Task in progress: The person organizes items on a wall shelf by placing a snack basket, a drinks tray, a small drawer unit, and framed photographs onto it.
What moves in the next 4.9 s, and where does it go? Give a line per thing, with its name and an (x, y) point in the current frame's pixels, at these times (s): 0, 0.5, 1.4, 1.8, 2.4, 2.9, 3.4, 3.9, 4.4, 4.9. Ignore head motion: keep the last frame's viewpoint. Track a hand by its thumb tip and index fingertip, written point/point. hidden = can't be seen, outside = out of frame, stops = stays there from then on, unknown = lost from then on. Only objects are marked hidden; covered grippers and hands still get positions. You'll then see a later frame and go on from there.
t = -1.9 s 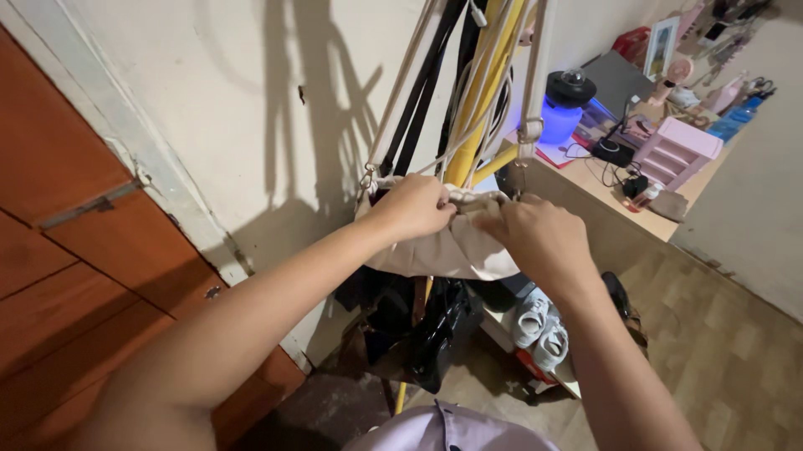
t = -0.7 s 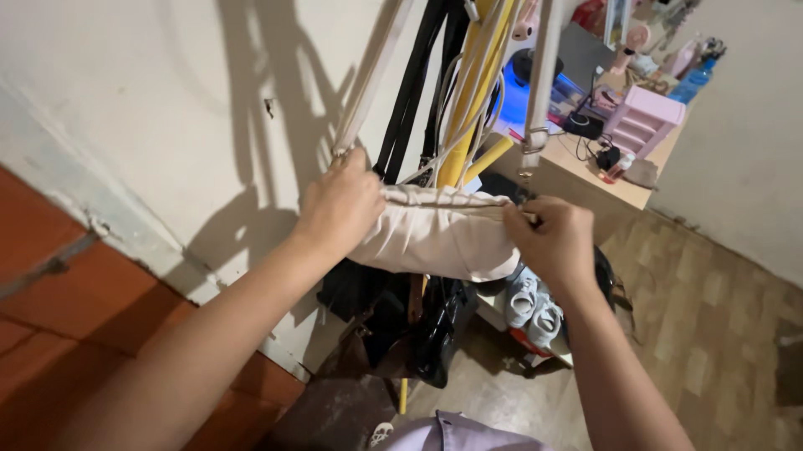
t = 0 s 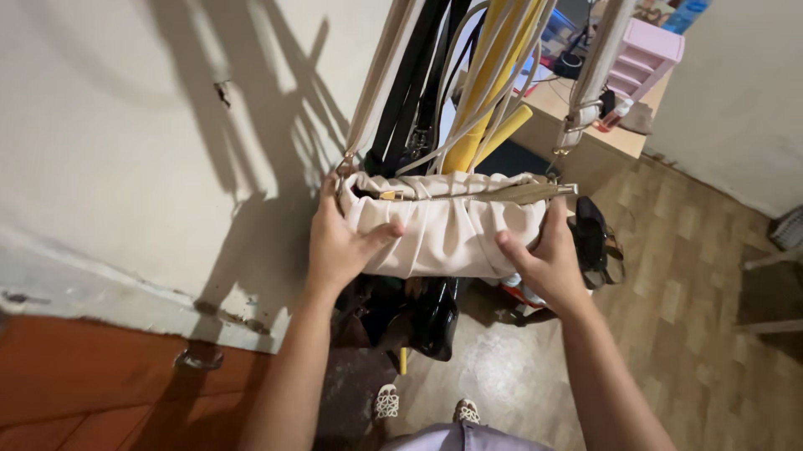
cream ruched handbag: (449, 229) (415, 228) hidden hidden hidden hidden hidden hidden hidden hidden
left hand: (405, 229)/(351, 172) (407, 261)/(366, 237) outside outside outside outside outside outside outside outside
right hand: (500, 233)/(532, 183) (500, 248)/(537, 204) outside outside outside outside outside outside outside outside

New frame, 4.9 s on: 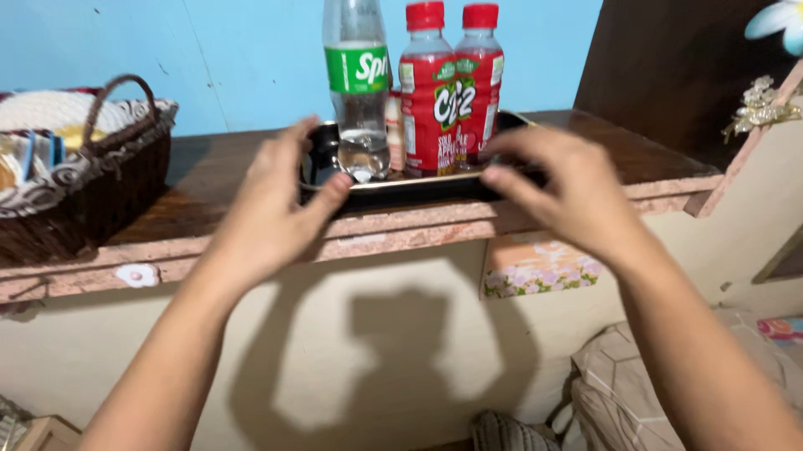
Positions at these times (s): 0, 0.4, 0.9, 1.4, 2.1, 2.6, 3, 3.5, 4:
black drinks tray: (420, 183) (421, 181) (460, 146) (457, 141) (460, 136) (485, 150) (498, 157) (462, 144) (467, 149)
clear Sprite bottle: (359, 85) (351, 86) (408, 65) (405, 67) (393, 75) (322, 98) stops
red C2 tea bottle: (428, 95) (420, 100) (469, 79) (460, 79) (452, 82) (392, 107) stops
red C2 tea bottle: (479, 88) (470, 92) (505, 71) (497, 75) (482, 77) (438, 99) stops
wicker snack basket: (73, 178) (73, 178) (73, 178) (73, 178) (73, 178) (73, 178) (12, 174) (199, 139) (270, 128)
left hand: (350, 178)/(307, 115) (372, 191)/(347, 157) (419, 158)/(411, 140) (419, 154)/(418, 127) (387, 146)/(383, 100) outside (67, 221)/outside (267, 179)/(219, 127) (328, 156)/(307, 111)
right hand: (492, 178)/(496, 150) (490, 179)/(494, 163) (527, 143)/(534, 128) (518, 136)/(524, 121) (526, 134)/(536, 120) (510, 155)/(525, 145) (497, 165)/(510, 151) (472, 149)/(497, 137) (479, 160)/(503, 138)

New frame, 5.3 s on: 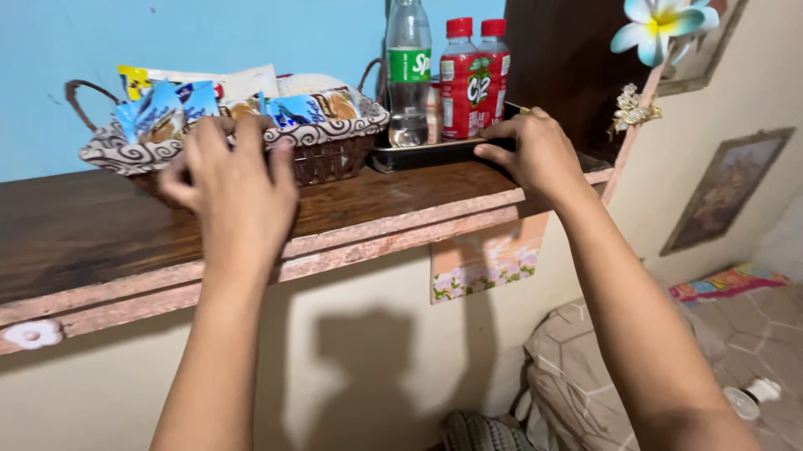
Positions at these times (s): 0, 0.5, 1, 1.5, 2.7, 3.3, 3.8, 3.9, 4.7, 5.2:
black drinks tray: (449, 148) (441, 146) (478, 141) (497, 131) (538, 149) stops
clear Sprite bottle: (408, 73) (404, 68) (400, 56) (430, 43) (459, 78) stops
red C2 tea bottle: (459, 83) (448, 82) (429, 70) (453, 55) (482, 93) stops
red C2 tea bottle: (492, 78) (495, 76) (479, 76) (496, 73) (518, 94) stops
wicker snack basket: (238, 138) (205, 137) (211, 132) (214, 123) (385, 154) (363, 150) (343, 142) (344, 139) (393, 152) (376, 168)
left hand: (287, 146)/(267, 124) (250, 144)/(255, 136) (238, 151)/(253, 131) (231, 165)/(245, 138) (281, 126)/(286, 137) (349, 197)/(316, 155) (403, 159)/(377, 126) (393, 152)/(376, 122) (449, 171)/(432, 134) (271, 177)/(239, 158)
right hand: (479, 152)/(487, 135) (448, 159)/(458, 144) (406, 136)/(417, 133) (421, 106)/(421, 108) (448, 193)/(463, 114) (471, 167)/(489, 112) (491, 170)/(481, 146) (490, 174)/(480, 152) (498, 169)/(526, 138) (477, 175)/(493, 152)

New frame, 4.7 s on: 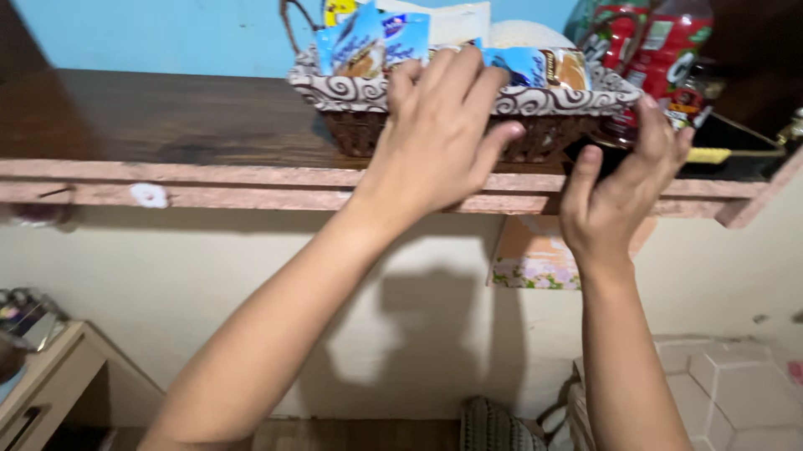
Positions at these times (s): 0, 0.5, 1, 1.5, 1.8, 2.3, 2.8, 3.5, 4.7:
wicker snack basket: (464, 98) (430, 120) hidden hidden hidden hidden hidden hidden hidden
left hand: (515, 130)/(506, 78) (309, 94)/(285, 67) (156, 444)/(186, 378) outside outside outside outside outside outside
right hand: (590, 145)/(643, 111) (556, 146)/(585, 117) outside outside outside outside outside outside outside

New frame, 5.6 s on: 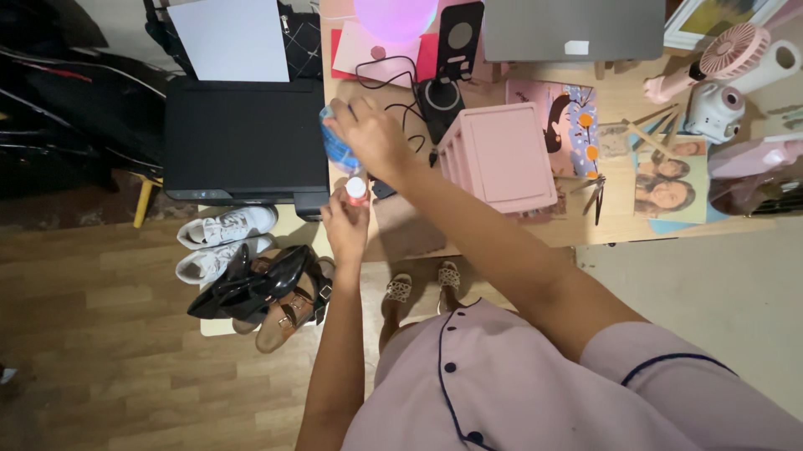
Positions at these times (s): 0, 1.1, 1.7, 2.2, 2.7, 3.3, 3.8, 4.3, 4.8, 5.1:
pink mini drawer unit: (499, 160) (499, 160) (491, 157) (623, 202) hidden hidden hidden hidden hidden hidden
blue plastic bottle: (339, 138) (367, 130) stops
left hand: (368, 203)/(340, 187) (420, 175)/(474, 164) (476, 210)/(464, 187) (550, 263)/(543, 262) outside unknown
right hand: (328, 123)/(338, 106) (468, 232)/(465, 208) (500, 208)/(509, 188) (584, 274)/(616, 247) outside unknown

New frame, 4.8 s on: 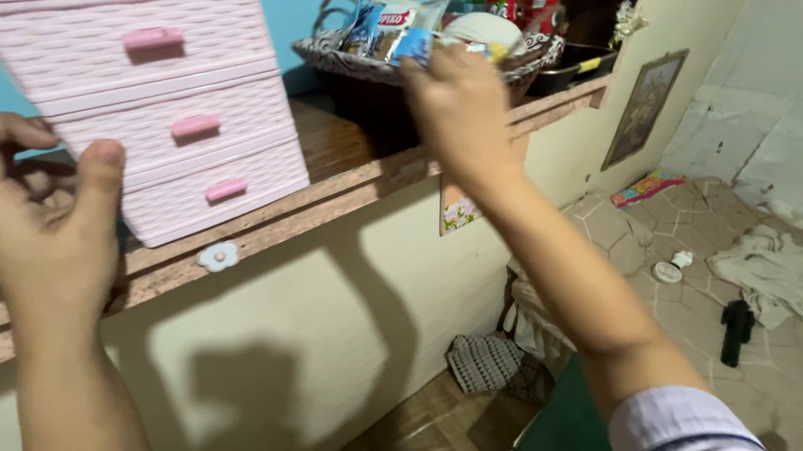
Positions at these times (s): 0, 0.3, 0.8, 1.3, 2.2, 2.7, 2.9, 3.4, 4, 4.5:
wicker snack basket: (427, 60) (455, 63) (448, 60) (467, 89) (467, 89) (467, 89) (467, 89) hidden hidden hidden
pink mini drawer unit: (163, 113) (173, 122) (209, 115) (282, 88) (281, 81) (343, 151) (343, 151) hidden hidden hidden
left hand: (107, 161)/(56, 153) (154, 179)/(67, 138) (204, 156)/(131, 96) (282, 131)/(216, 69) (269, 128)/(196, 91) (364, 361)/(361, 337) outside/(345, 439) outside unknown
right hand: (412, 75)/(411, 65) (399, 78)/(400, 72) (405, 72)/(397, 51) (432, 166)/(432, 137) (453, 164)/(465, 119) (423, 308)/(426, 272) outside outside outside outside

